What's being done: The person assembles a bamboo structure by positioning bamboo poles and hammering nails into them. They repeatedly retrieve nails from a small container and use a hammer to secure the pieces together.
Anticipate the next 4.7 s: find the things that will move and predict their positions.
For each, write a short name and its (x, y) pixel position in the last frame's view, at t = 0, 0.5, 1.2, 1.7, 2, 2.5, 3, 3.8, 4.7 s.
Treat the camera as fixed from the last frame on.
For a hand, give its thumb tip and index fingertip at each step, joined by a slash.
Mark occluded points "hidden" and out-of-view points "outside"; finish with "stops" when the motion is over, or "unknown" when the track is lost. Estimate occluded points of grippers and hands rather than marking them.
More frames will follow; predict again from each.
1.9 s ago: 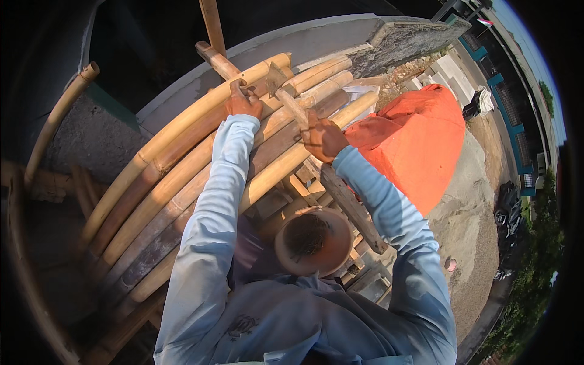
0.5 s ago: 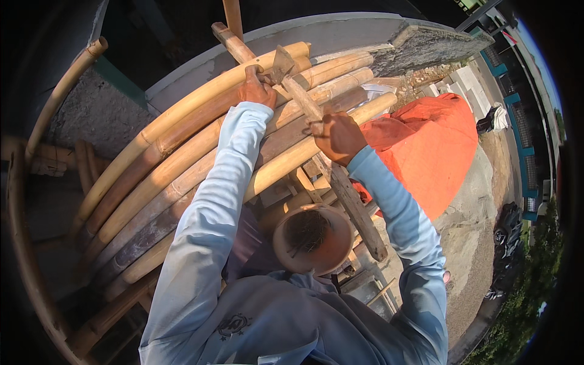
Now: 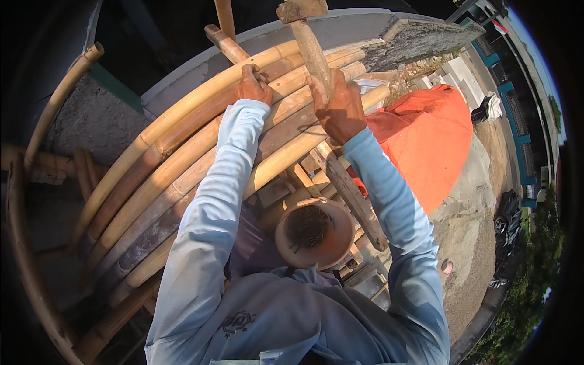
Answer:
hatchet with wooden handle: (312, 53) (390, 142) (401, 220) (402, 221) (403, 218) (403, 219) (404, 220) (399, 216) (365, 164)
single metal nail: hidden hidden hidden hidden hidden hidden hidden (327, 173) (311, 106)
left hand: (258, 82)/(256, 69) (265, 90)/(264, 82) (305, 232)/(300, 225) (303, 226)/(300, 218) (308, 218)/(307, 214) (313, 228)/(317, 224) (323, 228)/(325, 225) (328, 176)/(325, 170) (308, 109)/(308, 107)
right hand: (308, 96)/(325, 91) (368, 167)/(373, 163) (386, 225)/(387, 223) (384, 225)/(385, 225) (383, 226)/(385, 223) (383, 227)/(385, 224) (384, 229)/(386, 225) (385, 226)/(385, 222) (361, 189)/(365, 175)

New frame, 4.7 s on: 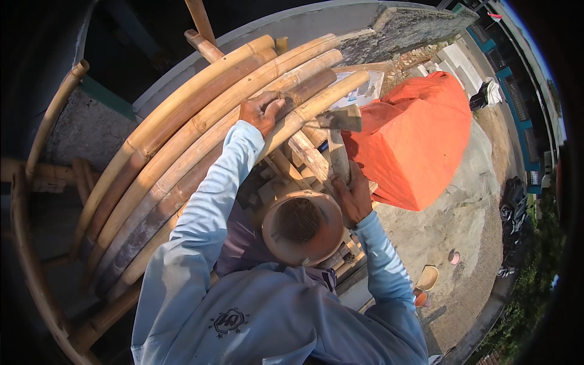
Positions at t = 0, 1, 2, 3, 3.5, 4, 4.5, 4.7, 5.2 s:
hatchet with wooden handle: (338, 151) (341, 44) (291, 91) (299, 63) (420, 58) (354, 83) (289, 107) (315, 77) (387, 214)
single metal nail: (279, 99) (261, 86) (269, 86) hidden hidden hidden hidden hidden hidden
left hand: (276, 102)/(276, 100) (260, 89)/(257, 82) (267, 92)/(264, 85) (240, 122)/(236, 118) (236, 124)/(234, 119) (241, 123)/(240, 118) (245, 125)/(241, 117) (239, 120)/(237, 113) (303, 218)/(301, 216)
right hand: (335, 177)/(339, 162) (314, 82)/(321, 71) (299, 114)/(313, 106) (296, 105)/(307, 96) (310, 86)/(325, 81) (314, 116)/(324, 102) (298, 137)/(312, 129) (307, 120)/(323, 115) (368, 216)/(368, 216)

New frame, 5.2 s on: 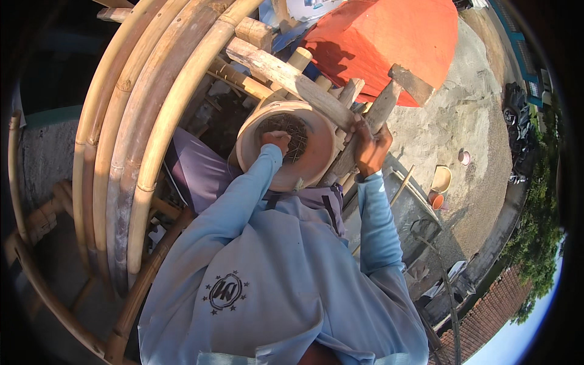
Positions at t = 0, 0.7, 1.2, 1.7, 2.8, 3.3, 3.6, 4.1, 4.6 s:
hatchet with wooden handle: (381, 109) (377, 112) (376, 105) (329, 71) outside outside outside outside (350, 8)
single metal nail: hidden hidden (295, 156) (184, 24) (204, 18) (204, 19) (204, 20) hidden hidden
left hand: (287, 135)/(285, 134) (282, 125)/(279, 128) (290, 156)/(300, 146) (188, 23)/(187, 21) (206, 21)/(202, 16) (204, 25)/(201, 21) (198, 30)/(196, 24) (195, 50)/(179, 36) (198, 46)/(183, 35)
right hand: (356, 115)/(357, 115) (351, 123)/(357, 118) (354, 118)/(356, 115) (328, 99)/(334, 96) (235, 16)/(256, 10) (243, 16)/(255, 14) (226, 33)/(234, 17) outside (245, 34)/(265, 18)

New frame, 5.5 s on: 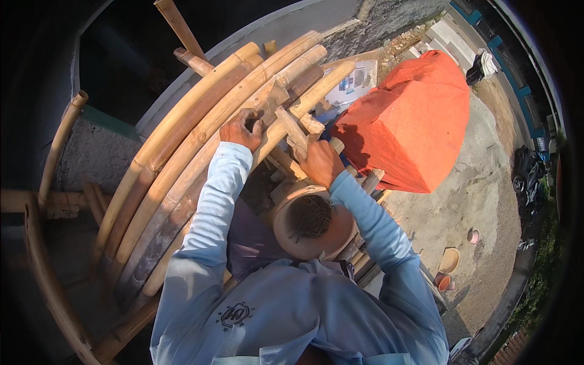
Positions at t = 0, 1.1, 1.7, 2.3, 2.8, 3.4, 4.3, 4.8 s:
hatchet with wooden handle: (289, 125) (393, 191) (391, 190) (389, 190) (389, 190) (354, 134) (338, 104) (375, 110)
single metal nail: hidden hidden hidden (298, 265) (275, 173) (284, 115) stops
left hand: (258, 123)/(253, 114) (314, 220)/(313, 219) (318, 206)/(314, 206) (295, 269)/(299, 262) (277, 171)/(276, 167) (284, 116)/(280, 107) (281, 117)/(282, 109) (269, 147)/(262, 118)
right hand: (302, 143)/(312, 131) (375, 201)/(376, 202) (375, 202)/(375, 203) (376, 200)/(375, 202) (376, 198)/(375, 203) (349, 169)/(359, 155) (323, 144)/(337, 135) (330, 144)/(348, 130)

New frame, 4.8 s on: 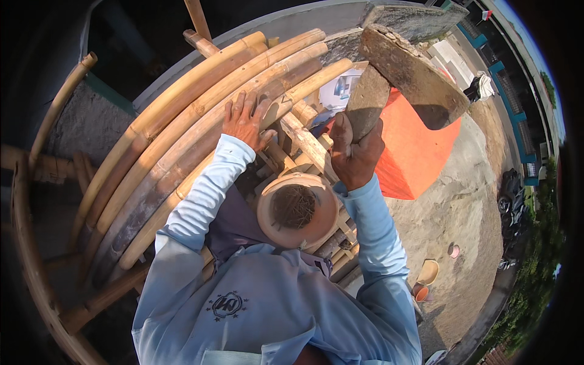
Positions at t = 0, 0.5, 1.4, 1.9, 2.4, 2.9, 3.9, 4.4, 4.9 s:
hatchet with wooden handle: (370, 96) (398, 147) (303, 125) (304, 123) (326, 131) (314, 146) (349, 136) (349, 141) (345, 141)
left hand: (264, 128)/(261, 99) (243, 150)/(240, 112) (245, 147)/(240, 107) (248, 152)/(242, 111) (252, 140)/(247, 105) (276, 211)/(263, 195) (278, 204)/(277, 198) (298, 208)/(302, 199) (306, 198)/(303, 188)
right hand: (325, 121)/(343, 113) (330, 133)/(340, 127) (317, 149)/(326, 135) (309, 149)/(319, 142) (315, 143)/(321, 140) (320, 152)/(329, 148) (327, 156)/(331, 148) (333, 161)/(338, 156) (330, 165)/(338, 158)

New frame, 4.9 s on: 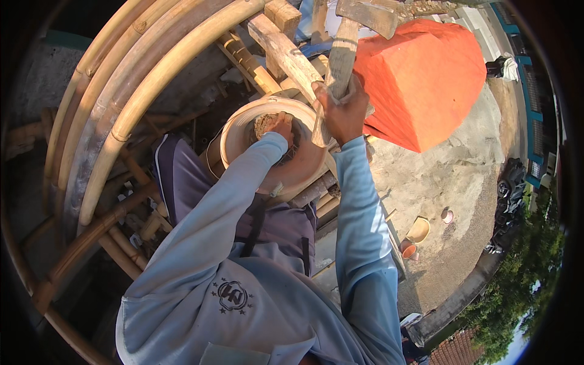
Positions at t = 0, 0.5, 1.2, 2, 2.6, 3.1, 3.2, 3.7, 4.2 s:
hatchet with wooden handle: (342, 57) (344, 56) (292, 99) (301, 105) (293, 121) (305, 143) (319, 148) (336, 173) (358, 171)
handful of metal nails: hidden hidden (271, 149) (299, 131) (272, 134) (250, 137) (212, 159) (165, 192) (219, 171)
left hand: (291, 130)/(289, 118) (288, 136)/(288, 130) (261, 145)/(266, 140) (301, 130)/(307, 134) (293, 111)/(304, 117) (232, 115)/(250, 129) (194, 133)/(216, 151) (143, 162)/(162, 186) (208, 149)/(218, 159)
right hand: (317, 87)/(331, 79) (317, 85)/(330, 76) (289, 144)/(297, 118) (291, 132)/(306, 122) (283, 149)/(299, 131) (288, 165)/(309, 151) (306, 174)/(325, 165) (316, 189)/(332, 187) (336, 184)/(349, 179)

